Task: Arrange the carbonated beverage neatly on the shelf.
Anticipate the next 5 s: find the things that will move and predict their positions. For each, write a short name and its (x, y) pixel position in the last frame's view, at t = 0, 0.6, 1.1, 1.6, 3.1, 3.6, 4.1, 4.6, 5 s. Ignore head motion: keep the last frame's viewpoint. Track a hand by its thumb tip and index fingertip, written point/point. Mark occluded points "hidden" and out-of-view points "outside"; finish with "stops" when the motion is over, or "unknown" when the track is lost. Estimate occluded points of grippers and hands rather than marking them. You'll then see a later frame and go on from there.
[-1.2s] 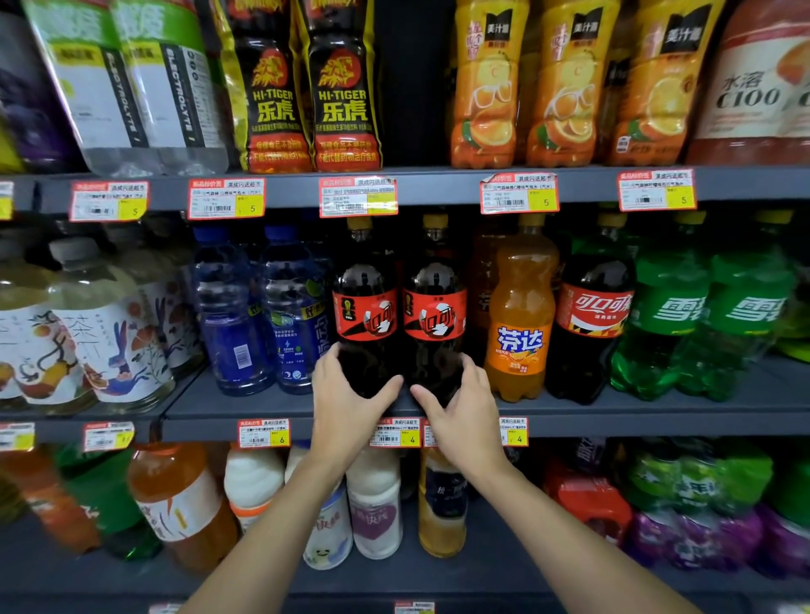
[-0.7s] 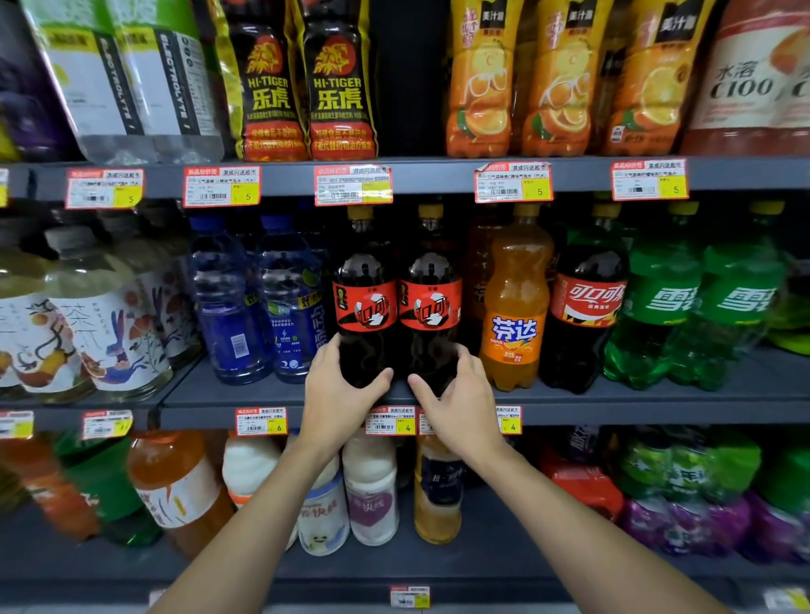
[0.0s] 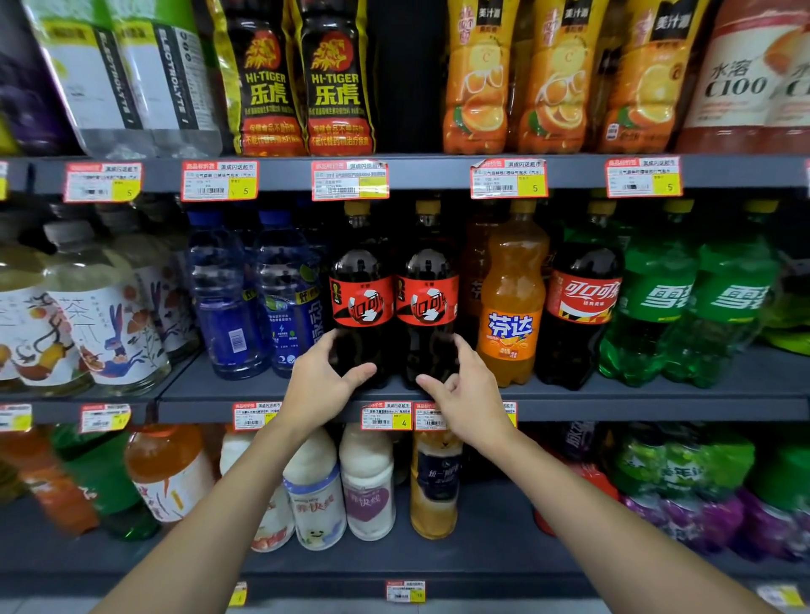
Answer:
left hand: (371, 365)/(349, 331) (371, 361)/(358, 332) (252, 333)/(236, 316) (261, 345)/(196, 325) (261, 352)/(209, 331) (256, 355)/(220, 341) (258, 353)/(201, 336) (252, 368)/(219, 337) (252, 368)/(204, 334)
right hand: (419, 375)/(455, 330) (422, 371)/(455, 339) (289, 377)/(311, 340) (269, 361)/(325, 331) (270, 358)/(312, 346) (264, 360)/(317, 342) (265, 359)/(315, 343) (265, 366)/(318, 350) (262, 368)/(313, 354)

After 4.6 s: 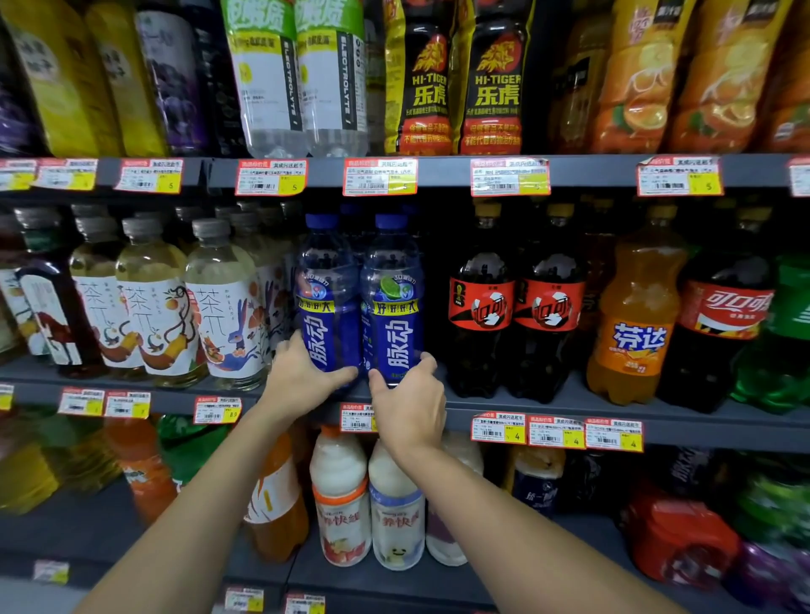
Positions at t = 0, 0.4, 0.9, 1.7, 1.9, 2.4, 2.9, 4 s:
left hand: (356, 370)/(322, 338) (357, 371)/(309, 334) (355, 371)/(303, 334) (343, 394)/(308, 340) (342, 394)/(308, 340) (357, 378)/(310, 334) (354, 372)/(306, 332) (341, 397)/(300, 342)
right hand: (374, 368)/(423, 356) (372, 370)/(418, 360) (369, 370)/(416, 356) (390, 392)/(421, 358) (388, 393)/(416, 361) (383, 384)/(409, 368) (383, 381)/(408, 368) (395, 394)/(413, 382)

